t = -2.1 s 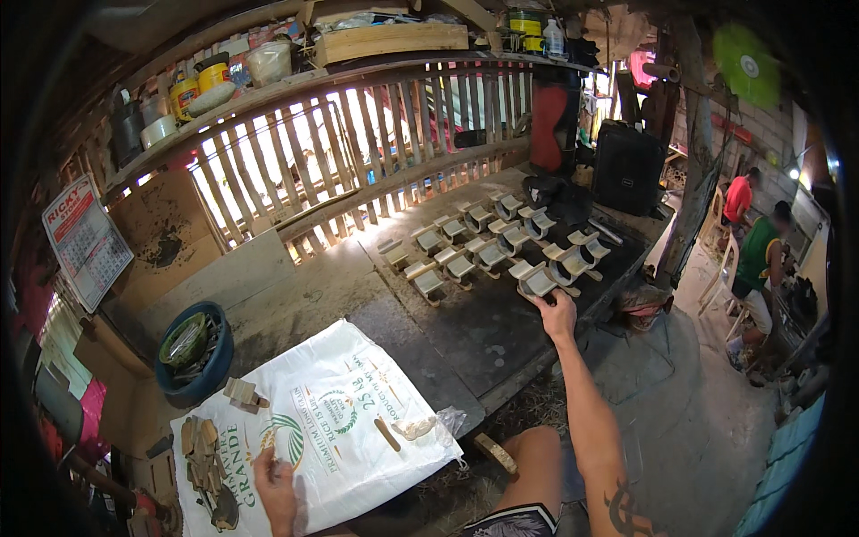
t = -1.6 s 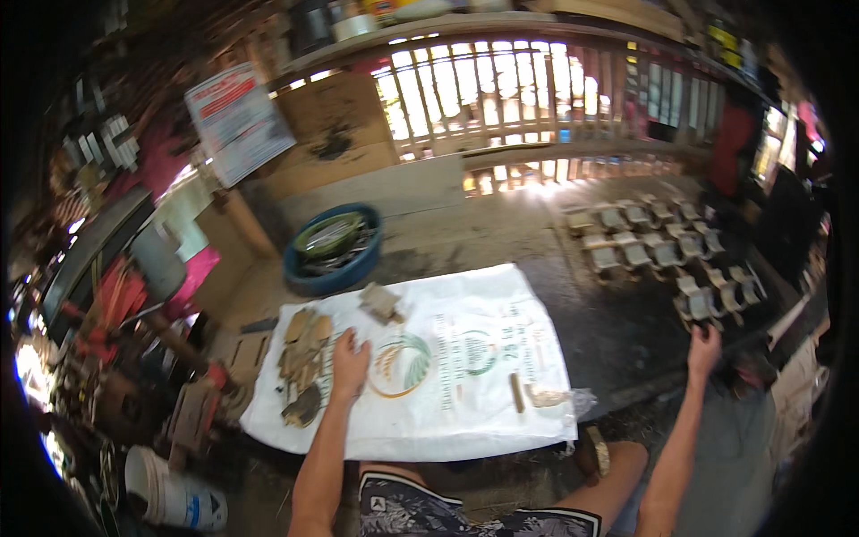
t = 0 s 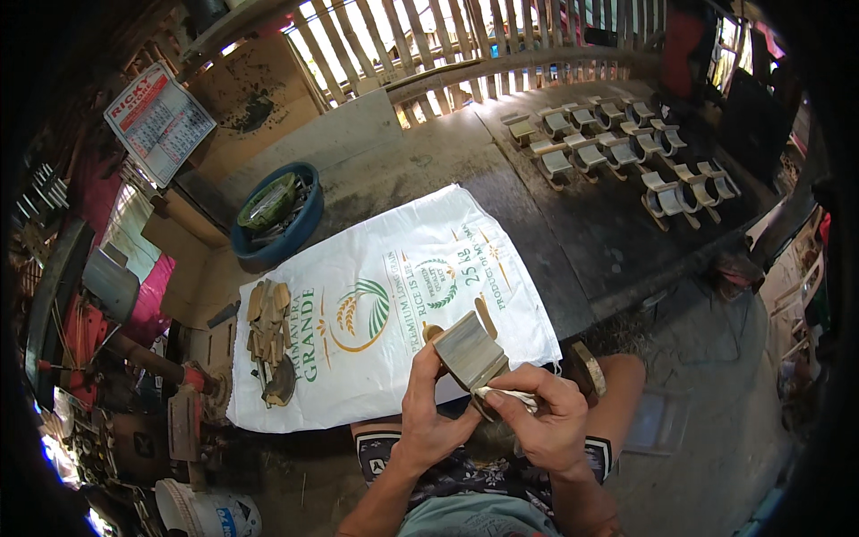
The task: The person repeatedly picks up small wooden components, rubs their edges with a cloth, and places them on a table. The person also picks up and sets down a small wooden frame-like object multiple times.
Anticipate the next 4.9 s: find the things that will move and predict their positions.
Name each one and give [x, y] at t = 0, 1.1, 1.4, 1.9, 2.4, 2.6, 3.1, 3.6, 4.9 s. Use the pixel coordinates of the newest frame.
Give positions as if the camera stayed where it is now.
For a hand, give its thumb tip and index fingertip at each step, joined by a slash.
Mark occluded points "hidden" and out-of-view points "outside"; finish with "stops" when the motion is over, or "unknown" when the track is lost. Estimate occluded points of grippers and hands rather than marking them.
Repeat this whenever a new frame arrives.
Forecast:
bamboo ring holder with curved top: [471, 354] [467, 358] [467, 363] [468, 365] [468, 363] [466, 363] [464, 364] [465, 367] [423, 350]
short flat wooden stick: [486, 317] [486, 317] [486, 317] [486, 317] [486, 317] [486, 317] [486, 317] [486, 317] [512, 342]
crumpled white cloth-like plastic wad: [510, 399] [514, 386] [525, 379] [532, 374] [510, 403] [506, 405] [504, 405] [525, 387] [544, 321]
left hand: [488, 395]/[445, 337] [481, 396]/[441, 339] [482, 400]/[440, 341] [478, 403]/[439, 343] [468, 397]/[437, 335] [466, 397]/[436, 336] [468, 397]/[436, 337] [473, 397]/[435, 339] [415, 375]/[409, 346]
right hand: [491, 397]/[491, 384] [490, 382]/[493, 373] [502, 370]/[504, 364] [511, 365]/[514, 360] [490, 402]/[494, 391] [484, 404]/[489, 396] [483, 401]/[487, 396] [501, 381]/[507, 376] [523, 350]/[505, 328]

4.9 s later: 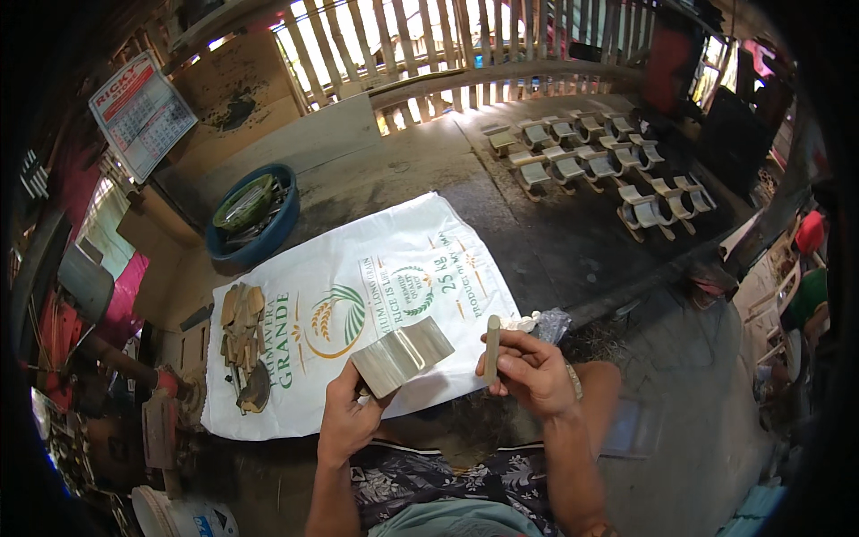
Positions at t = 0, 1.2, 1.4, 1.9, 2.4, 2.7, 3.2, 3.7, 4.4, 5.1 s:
bamboo ring holder with curved top: [401, 357] [444, 372] [443, 372] [443, 341] [455, 319] [447, 324] [459, 351] [458, 351] [457, 351] [438, 338]
short flat wooden stick: [491, 349] [473, 354] [472, 354] [442, 313] [452, 293] [437, 299] [484, 347] [484, 347] [483, 346] [435, 306]
left hand: [393, 382]/[387, 353] [422, 393]/[433, 356] [423, 393]/[432, 355] [423, 354]/[432, 339] [443, 346]/[455, 331] [433, 343]/[446, 326] [432, 382]/[443, 345] [432, 384]/[448, 348] unknown
right hand: [501, 357]/[483, 335] [472, 378]/[474, 350] [471, 376]/[474, 347] [507, 337]/[497, 328] [451, 375]/[467, 335] [437, 385]/[449, 351] [493, 362]/[495, 340] [487, 362]/[490, 345] [485, 359]/[489, 346] [508, 334]/[508, 324]

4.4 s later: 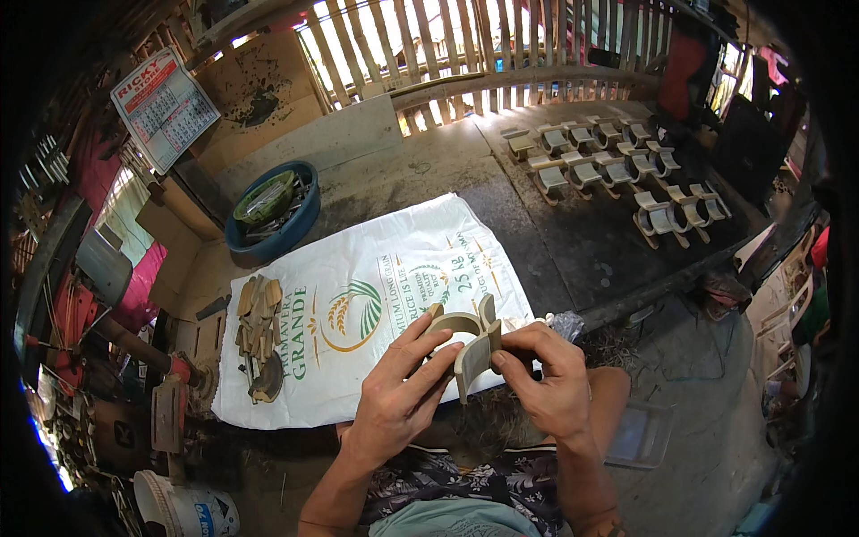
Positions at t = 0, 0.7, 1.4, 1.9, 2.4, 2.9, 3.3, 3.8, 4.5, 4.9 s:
bamboo ring holder with curved top: [470, 346] [451, 335] [461, 316] [459, 320] [452, 322] [539, 294] [629, 275] [630, 230] [621, 219] [622, 220]
short flat wooden stick: [495, 342] [450, 303] [451, 291] [449, 294] [444, 292] [529, 275] [619, 268] [621, 223] [622, 210] [622, 210]
right hand: [497, 356]/[501, 343] [521, 333]/[521, 323] [449, 377]/[464, 336] [446, 381]/[455, 346] [461, 373]/[475, 338] [548, 322]/[549, 297] [610, 319]/[619, 299] [608, 258]/[618, 254] [610, 239]/[620, 240] [626, 248]/[633, 244]

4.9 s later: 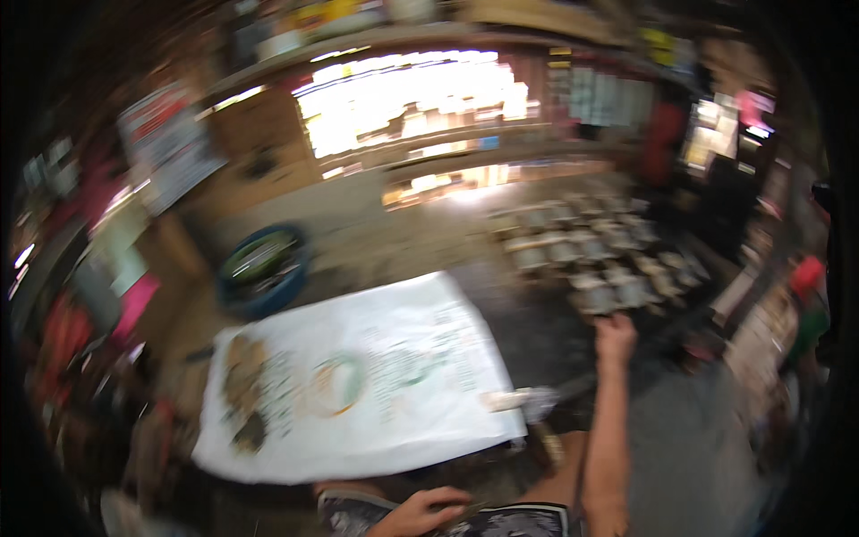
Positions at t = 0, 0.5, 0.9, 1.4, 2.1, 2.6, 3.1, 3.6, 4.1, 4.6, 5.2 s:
bamboo ring holder with curved top: [685, 270] [685, 270] [685, 270] [685, 270] [685, 270] [685, 270] [685, 270] [685, 270] [674, 273] [722, 276] [710, 192]
crumpled white cloth-like plastic wad: [507, 400] [500, 397] [503, 398] [393, 408] stops
dark worn sandpaper piece: [250, 432] [250, 432] [254, 442] [302, 425] stops
left hand: [464, 509]/[472, 498] [312, 438]/[306, 422] [250, 450]/[242, 443] [266, 433]/[260, 424] [389, 439]/[396, 380] [323, 355]/[355, 334] [357, 406]/[380, 392] [398, 439]/[403, 432] [392, 440]/[396, 435] [397, 439]/[401, 433] [411, 431]/[414, 425]
right hand: [600, 320]/[606, 315] [517, 408]/[517, 389] [515, 402]/[515, 391] [402, 420]/[416, 383] [426, 366]/[418, 346] [308, 410]/[307, 369] [479, 335]/[487, 323] [674, 322]/[677, 321] [670, 289]/[680, 288] [728, 286]/[726, 294] [730, 203]/[723, 207]

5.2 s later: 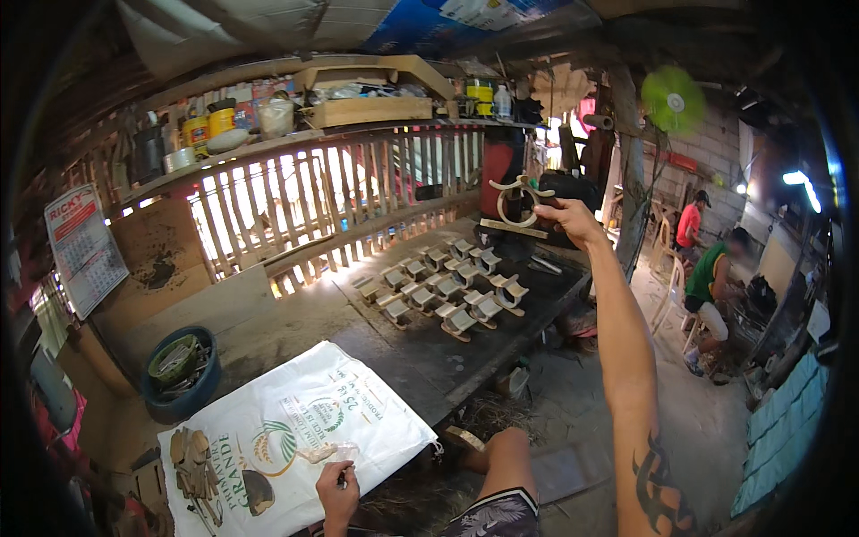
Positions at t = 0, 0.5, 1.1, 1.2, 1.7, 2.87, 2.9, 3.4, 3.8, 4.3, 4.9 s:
bamboo ring holder with curved top: [517, 205] [425, 195] [364, 285] [360, 293] [352, 304] [368, 390] [369, 392] [367, 402] [366, 411] [363, 421] [358, 424]
left hand: [349, 469]/[349, 464] [352, 470]/[353, 464] [353, 473]/[353, 467] [353, 473]/[353, 467] [354, 474]/[355, 468] [362, 459]/[357, 440] [364, 456]/[360, 437] [377, 448]/[374, 436] [371, 460]/[368, 447] [372, 468]/[364, 452] [370, 470]/[362, 454]
right hand: [536, 206]/[534, 211] [448, 191]/[446, 199] [395, 287]/[388, 276] [390, 296]/[382, 281] [381, 302]/[376, 294] [405, 402]/[387, 401] [404, 407]/[386, 407] [403, 421]/[384, 423] [398, 431]/[395, 412] [395, 445]/[390, 420] [392, 454]/[387, 424]

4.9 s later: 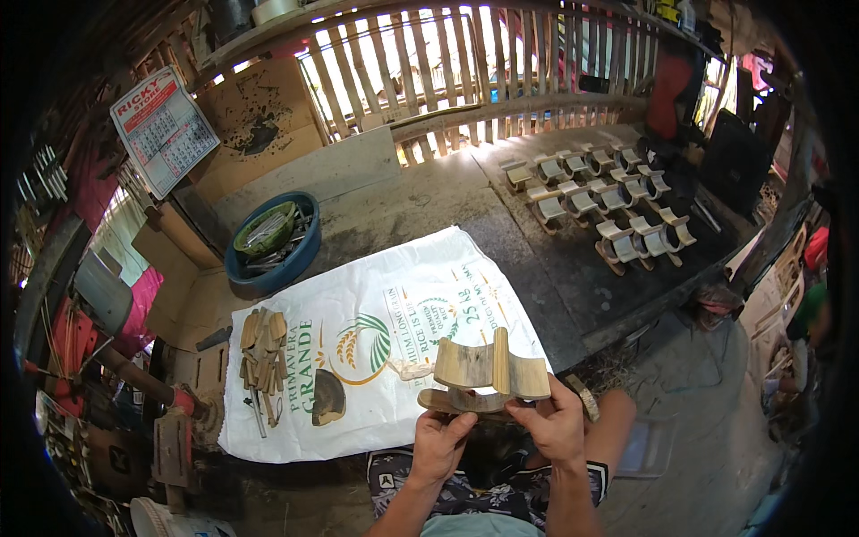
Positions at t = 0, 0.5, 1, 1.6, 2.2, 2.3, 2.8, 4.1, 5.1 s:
bamboo ring holder with curved top: [486, 376] [485, 376] [476, 401] [418, 372] [454, 381] [548, 324] [682, 288] [707, 289] [725, 294]
left hand: [470, 416]/[467, 390] [470, 421]/[471, 398] [461, 442]/[468, 423] [490, 454]/[495, 437] [311, 286]/[296, 253] [324, 340]/[318, 310] [411, 376]/[385, 230] unknown
right hand: [505, 409]/[512, 367] [502, 410]/[511, 370] [494, 430]/[505, 396] [452, 401]/[448, 375] [503, 393]/[505, 372] [563, 362]/[574, 341] [695, 314]/[701, 298] [709, 306]/[713, 303] [726, 311]/[731, 307]

